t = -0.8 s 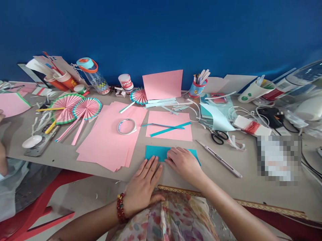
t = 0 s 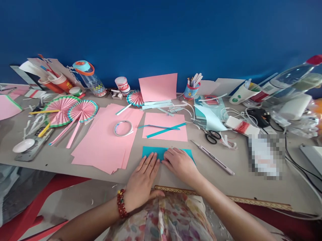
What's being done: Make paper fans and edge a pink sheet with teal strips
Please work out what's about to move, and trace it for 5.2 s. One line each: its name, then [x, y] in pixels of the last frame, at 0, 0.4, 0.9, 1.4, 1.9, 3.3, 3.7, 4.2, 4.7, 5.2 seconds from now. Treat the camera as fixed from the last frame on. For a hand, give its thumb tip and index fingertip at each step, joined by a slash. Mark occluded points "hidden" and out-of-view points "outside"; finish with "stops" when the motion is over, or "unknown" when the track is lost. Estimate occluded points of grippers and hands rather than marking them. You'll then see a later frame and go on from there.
left hand: [167, 195]/[162, 159] [165, 191]/[163, 160] [165, 189]/[163, 160] [165, 190]/[164, 161] [180, 192]/[177, 158] [180, 197]/[179, 161] [180, 199]/[179, 162] [180, 197]/[179, 161] [174, 193]/[170, 158] [153, 181]/[147, 155]
right hand: [165, 160]/[168, 161] [179, 160]/[182, 163] [179, 161]/[182, 163] [179, 160]/[183, 163] [182, 161]/[185, 164] [197, 161]/[197, 163] [187, 173]/[180, 163] [203, 174]/[200, 161] [187, 171]/[180, 162] [187, 172]/[179, 162]

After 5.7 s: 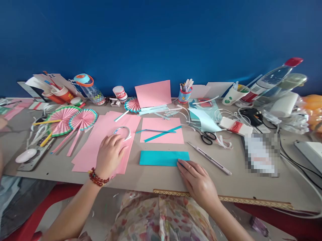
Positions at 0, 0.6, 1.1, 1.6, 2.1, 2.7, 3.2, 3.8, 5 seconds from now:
folded teal paper sheet: [165, 158] [164, 158] [164, 163] [174, 148] [173, 163] [170, 163] [169, 161] [169, 160] [171, 159]
left hand: [126, 147]/[127, 141] [146, 165]/[149, 165] [148, 164]/[153, 165] [167, 169]/[170, 163] [163, 166]/[164, 166] [153, 165]/[151, 168] [148, 161]/[146, 164] [148, 160]/[146, 163] [156, 174]/[160, 168]
right hand: [183, 174]/[176, 164] [183, 173]/[177, 163] [175, 168]/[171, 162] [177, 158]/[167, 160] [174, 172]/[172, 172] [165, 167]/[167, 169] [162, 163]/[166, 163] stops

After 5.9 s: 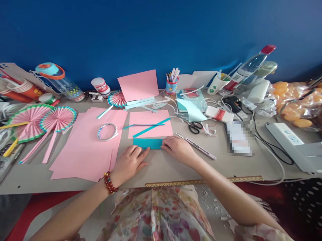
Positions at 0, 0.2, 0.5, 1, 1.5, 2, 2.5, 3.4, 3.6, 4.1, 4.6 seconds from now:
left hand: [146, 162]/[150, 149] [147, 164]/[149, 149] [146, 163]/[149, 149] [146, 163]/[149, 149] [150, 167]/[152, 149] [149, 165]/[152, 148] [149, 165]/[152, 149] [149, 164]/[152, 149] [149, 164]/[152, 149] [149, 166]/[147, 147] [148, 167]/[145, 145]
right hand: [162, 146]/[165, 148] [163, 146]/[167, 148] [164, 147]/[167, 148] [164, 147]/[168, 149] [170, 147]/[174, 149] [173, 147]/[178, 149] [173, 148]/[178, 149] [168, 155]/[164, 146] [157, 161]/[157, 147] stops

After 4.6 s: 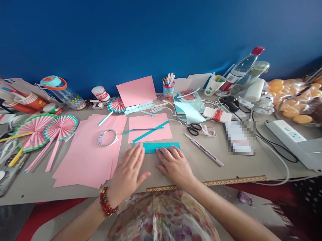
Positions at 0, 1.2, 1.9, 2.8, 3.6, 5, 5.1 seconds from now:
folded teal paper sheet: [156, 147] [158, 150] [147, 143] [159, 152] stops
left hand: [148, 171]/[144, 149] [158, 175]/[159, 154] [148, 148]/[149, 150] [147, 158]/[146, 161] [140, 152]/[137, 156] stops
right hand: [158, 165]/[156, 151] [179, 157]/[175, 156] [160, 161]/[156, 157] [160, 157]/[161, 159] [155, 152]/[158, 152] [151, 151]/[157, 151] [151, 152]/[157, 151]

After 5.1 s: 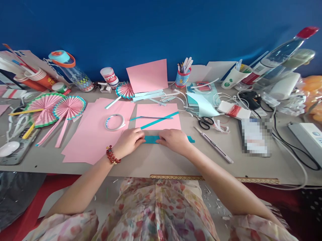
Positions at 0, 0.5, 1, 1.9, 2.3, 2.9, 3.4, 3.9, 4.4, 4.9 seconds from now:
left hand: [146, 138]/[142, 141] [145, 139]/[142, 141] [153, 146]/[158, 144] [154, 150]/[159, 143] [160, 156]/[163, 143] [169, 158]/[172, 143] [168, 159]/[172, 143] [171, 161]/[176, 144] [170, 160]/[175, 143] [149, 160]/[148, 141]
right hand: [158, 140]/[164, 140] [158, 141]/[164, 140] [158, 140]/[164, 140] [168, 141]/[173, 140] [170, 141]/[176, 140] [185, 140]/[190, 143] [185, 141]/[189, 142] [191, 142]/[189, 139] [194, 153]/[189, 141] [195, 153]/[190, 142]

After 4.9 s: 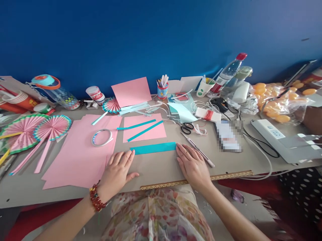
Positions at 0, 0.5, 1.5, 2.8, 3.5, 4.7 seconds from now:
folded teal paper sheet: [153, 148] [151, 149] [148, 140] [154, 154] stops
left hand: [138, 171]/[136, 152] [135, 172]/[133, 153] [137, 147]/[142, 146] [140, 154]/[139, 156] [133, 151]/[131, 154] [134, 151]/[130, 153]
right hand: [180, 158]/[174, 147] [164, 153]/[161, 148] [155, 160]/[154, 160] [149, 154]/[151, 155] [145, 151]/[149, 152] [144, 152]/[148, 152]

